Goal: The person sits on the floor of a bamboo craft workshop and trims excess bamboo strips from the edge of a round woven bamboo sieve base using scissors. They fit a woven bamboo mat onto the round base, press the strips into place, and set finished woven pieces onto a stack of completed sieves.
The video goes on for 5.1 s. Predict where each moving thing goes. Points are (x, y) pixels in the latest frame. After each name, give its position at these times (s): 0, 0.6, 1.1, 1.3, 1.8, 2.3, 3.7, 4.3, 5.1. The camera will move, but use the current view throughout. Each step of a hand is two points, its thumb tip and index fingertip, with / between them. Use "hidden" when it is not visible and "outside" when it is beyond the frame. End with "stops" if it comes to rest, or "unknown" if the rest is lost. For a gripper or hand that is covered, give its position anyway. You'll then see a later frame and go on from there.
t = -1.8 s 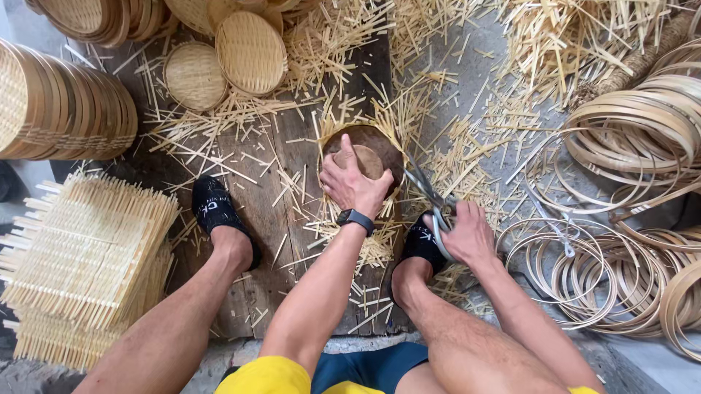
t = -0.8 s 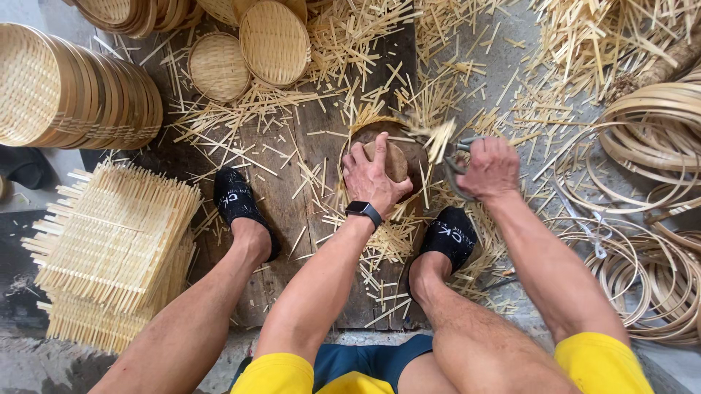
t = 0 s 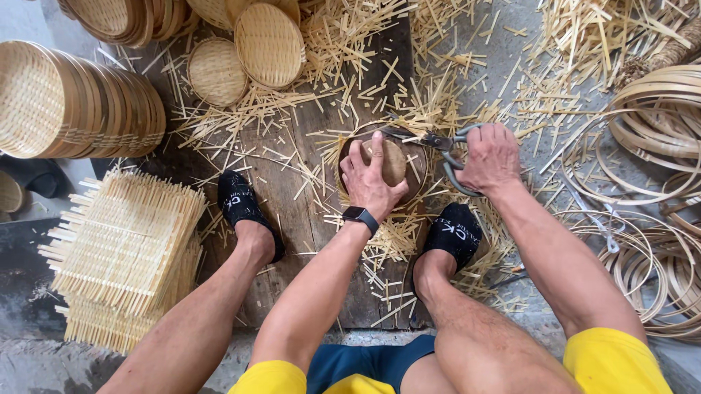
large metal scissors: (440, 143) (445, 149) (445, 147) (440, 146) (440, 147) (441, 146) (496, 118) stops
round wooden mold: (383, 166) (377, 170) (374, 166) (377, 169) (373, 171) (371, 166) (387, 184) (388, 182) (390, 171)
left hand: (404, 186)/(377, 131) (383, 203)/(397, 145) (402, 186)/(373, 135) (395, 196)/(390, 143) (392, 201)/(390, 141) (386, 201)/(392, 148) (402, 131)/(394, 128) (354, 125)/(346, 121) (371, 197)/(373, 193)
right hand: (465, 158)/(481, 144) (461, 163)/(481, 149) (462, 156)/(478, 142) (462, 152)/(477, 147) (461, 152)/(472, 145) (458, 148)/(476, 147) (418, 175)/(422, 169) (422, 187)/(432, 183) (425, 194)/(424, 195)

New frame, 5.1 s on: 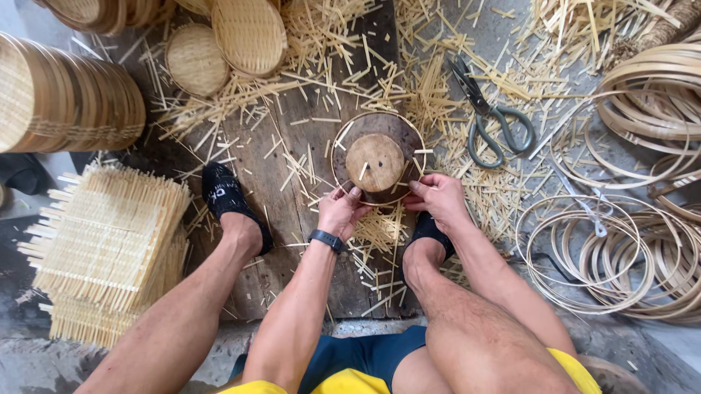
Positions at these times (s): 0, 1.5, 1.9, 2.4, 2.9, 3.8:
round wooden mold: (377, 159) (476, 148) (494, 136) stops
round woven bamboo sieve: (378, 159) (329, 141) (356, 153) (377, 164) (363, 152) (209, 42)
left hand: (358, 186)/(360, 181) (278, 153)/(300, 147) (324, 163)/(327, 155) (342, 173)/(343, 160) (328, 172)/(329, 162) (206, 118)/(215, 107)
right hand: (411, 181)/(411, 182) (472, 165)/(501, 126) (427, 143)/(441, 120) (437, 124)/(436, 125) (480, 106)/(491, 104) (429, 179)/(427, 172)

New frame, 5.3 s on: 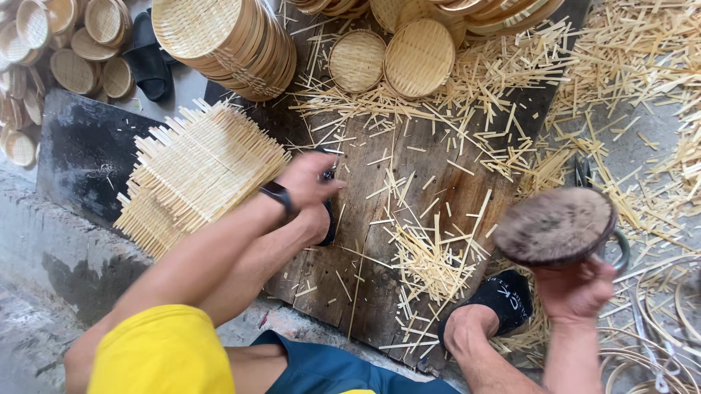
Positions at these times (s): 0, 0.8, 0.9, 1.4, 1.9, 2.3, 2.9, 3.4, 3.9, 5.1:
round wooden mold: (555, 228) (459, 200) (459, 200) (459, 200) (459, 200) hidden hidden hidden hidden hidden
woven bamboo mat: (208, 164) (208, 166) (208, 167) (210, 172) (404, 177) (469, 209) (457, 221) stops
thin bamboo hoop: hidden hidden hidden hidden hidden hidden hidden outside (663, 329) (518, 230)
left hand: (350, 184)/(343, 154) (240, 185)/(225, 173) (238, 197)/(216, 184) (233, 192)/(227, 170) (377, 205)/(391, 198) (422, 216)/(408, 184) (398, 201)/(382, 176) (372, 170)/(349, 140) (550, 346)/(579, 325) (426, 185)/(443, 206)
right hand: (580, 246)/(570, 216) (498, 242)/(494, 240) (499, 244)/(493, 242) (501, 248)/(495, 245) (550, 245)/(514, 234) (497, 225)/(504, 216) (575, 270)/(598, 268) (659, 360)/(663, 356) (608, 354)/(606, 341) (628, 277)/(573, 264)

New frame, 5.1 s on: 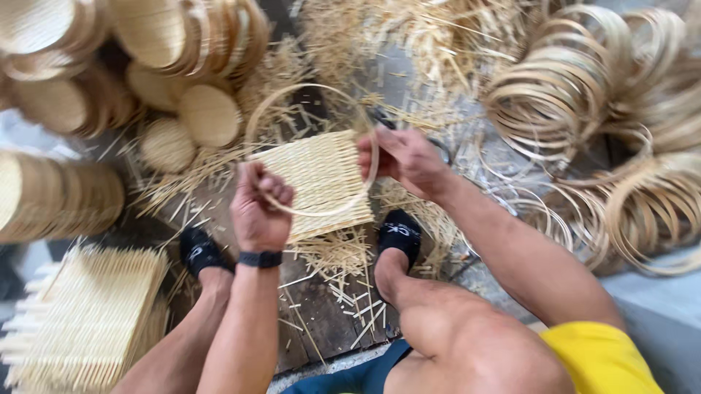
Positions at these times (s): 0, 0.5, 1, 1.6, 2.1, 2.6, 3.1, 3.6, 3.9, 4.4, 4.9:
large metal scissors: (389, 126) (389, 126) (389, 126) (389, 126) (389, 126) (389, 126) (389, 126) (389, 126) (389, 126) (389, 126) (413, 133)
woven bamboo mat: (314, 184) (314, 184) (314, 184) (314, 184) (314, 184) (314, 184) (302, 165) (300, 162) (302, 162) (301, 173) (320, 185)
thin bamboo hoop: (312, 150) (320, 192) (309, 171) (312, 180) (311, 181) (311, 178) (307, 172) (302, 169) (305, 164) (304, 174) (319, 188)
left hand: (241, 165)/(262, 170) (255, 153)/(257, 180) (256, 170)/(256, 164) (273, 183)/(265, 176) (272, 185)/(266, 181) (272, 183)/(267, 178) (291, 131)/(288, 120) (294, 120)/(296, 121) (295, 114)/(297, 118) (309, 147)/(303, 133) (312, 227)/(313, 215)
right hand: (376, 129)/(359, 147) (368, 129)/(381, 160) (353, 147)/(357, 144) (350, 165)/(348, 156) (346, 163)/(345, 156) (344, 158)/(347, 152) (305, 219)/(292, 175) (299, 177)/(297, 158) (305, 128)/(303, 128) (398, 91)/(402, 93) (426, 165)/(434, 140)

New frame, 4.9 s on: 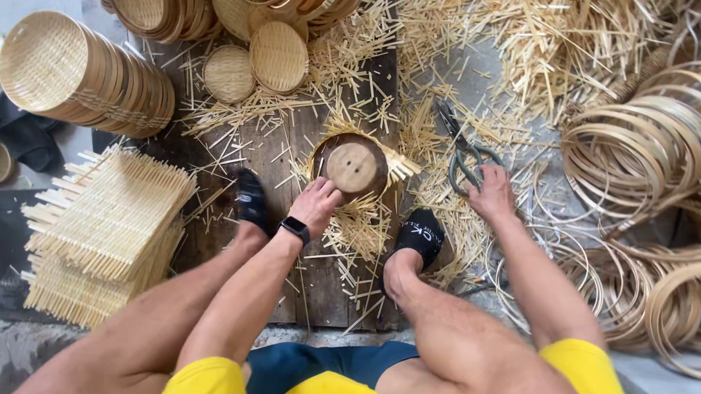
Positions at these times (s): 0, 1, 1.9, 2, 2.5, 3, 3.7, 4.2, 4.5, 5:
large metal scissors: (462, 146) (410, 184) (414, 161) (422, 165) (420, 162) (415, 158) (417, 159) (411, 158) (410, 162) (413, 151)
left hand: (331, 208)/(336, 196) (374, 182)/(348, 133) (370, 194)/(366, 142) (364, 197)/(368, 147) (369, 188)/(349, 135) (358, 197)/(368, 144) (356, 200)/(361, 145) (360, 192)/(356, 144) (348, 199)/(362, 153) (355, 195)/(342, 140)
right hand: (465, 184)/(482, 161) (392, 190)/(400, 200) (428, 167)/(443, 165) (433, 166)/(444, 165) (430, 166)/(445, 163) (425, 166)/(441, 156) (437, 163)/(444, 161) (419, 169)/(439, 157) (430, 164)/(438, 163) (415, 170)/(439, 151)

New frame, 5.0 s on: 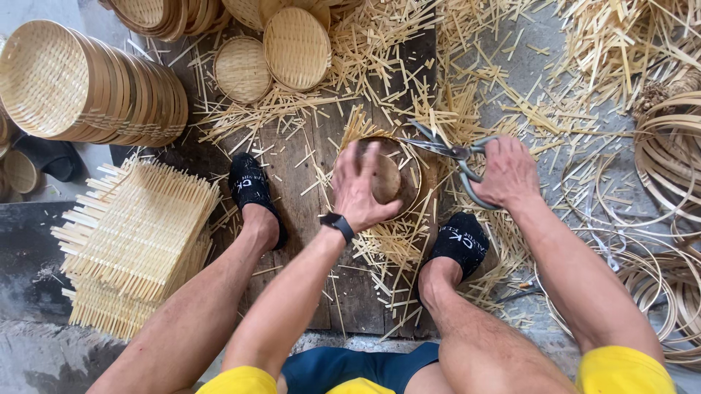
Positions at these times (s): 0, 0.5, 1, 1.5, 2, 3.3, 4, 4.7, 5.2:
large metal scissors: (457, 153) (457, 164) (456, 149) (455, 147) (466, 158) (528, 151) stops
round wooden mold: (379, 177) (383, 176) (388, 169) (390, 174) (389, 174) (403, 198) (393, 200) (385, 181) (422, 186)
woven bamboo mat: (379, 178) (383, 178) (388, 170) (390, 175) (389, 175) hidden hidden hidden (408, 176)
thin bamboo hoop: (379, 178) (383, 178) (388, 170) (390, 174) (389, 174) (402, 197) (393, 201) (384, 181) (409, 176)
left hand: (393, 207)/(378, 149) (407, 201)/(382, 147) (401, 207)/(411, 147) (399, 209)/(428, 163) (394, 209)/(426, 169) (404, 143)/(397, 141) (355, 182)/(352, 182) (363, 206)/(359, 199) (392, 178)/(388, 157)
right hand: (460, 175)/(488, 151) (471, 169)/(488, 167) (468, 164)/(490, 150) (478, 157)/(491, 148) (476, 178)/(495, 167) (432, 177)/(437, 173) (432, 195)/(438, 197) (420, 205)/(421, 205) (399, 209)/(439, 175)

